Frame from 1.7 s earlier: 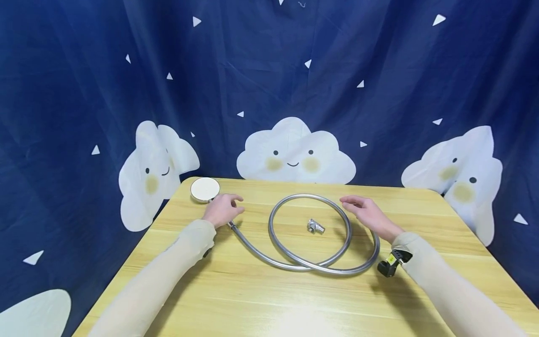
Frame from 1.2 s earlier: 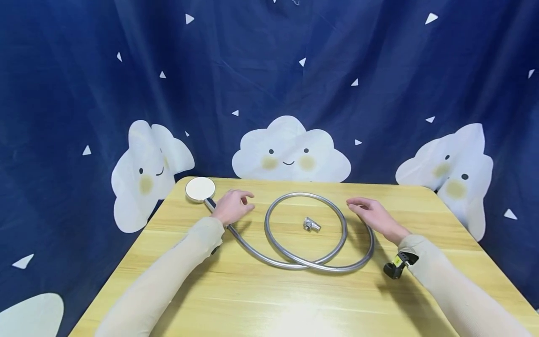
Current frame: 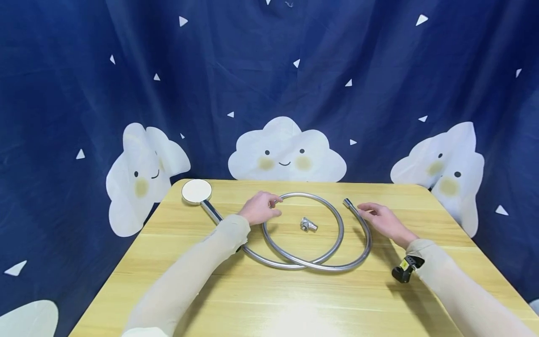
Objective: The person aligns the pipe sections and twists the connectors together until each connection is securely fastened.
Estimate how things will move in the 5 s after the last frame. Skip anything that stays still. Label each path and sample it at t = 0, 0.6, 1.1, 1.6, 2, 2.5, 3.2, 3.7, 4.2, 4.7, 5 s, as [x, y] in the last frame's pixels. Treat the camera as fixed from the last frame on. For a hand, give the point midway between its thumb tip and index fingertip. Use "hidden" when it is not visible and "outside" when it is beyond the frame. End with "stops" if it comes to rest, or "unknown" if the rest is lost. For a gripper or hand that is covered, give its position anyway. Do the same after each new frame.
left hand: [280, 208] [294, 215] [302, 219] [306, 222] [306, 225] [308, 227] stops

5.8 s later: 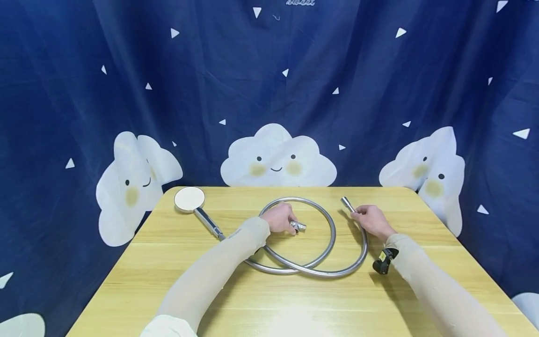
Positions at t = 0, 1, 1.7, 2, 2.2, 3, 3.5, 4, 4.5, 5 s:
small chrome valve connector: [297, 227] [294, 220] [295, 215] [294, 214] [294, 214] [294, 209] stops
left hand: [296, 232] [292, 226] [293, 219] [293, 218] [292, 218] [292, 213] [294, 209] stops
right hand: [352, 216] [347, 211] [344, 209] [344, 209] [341, 205] [336, 201] [328, 204] [320, 206] [315, 208] [313, 208]

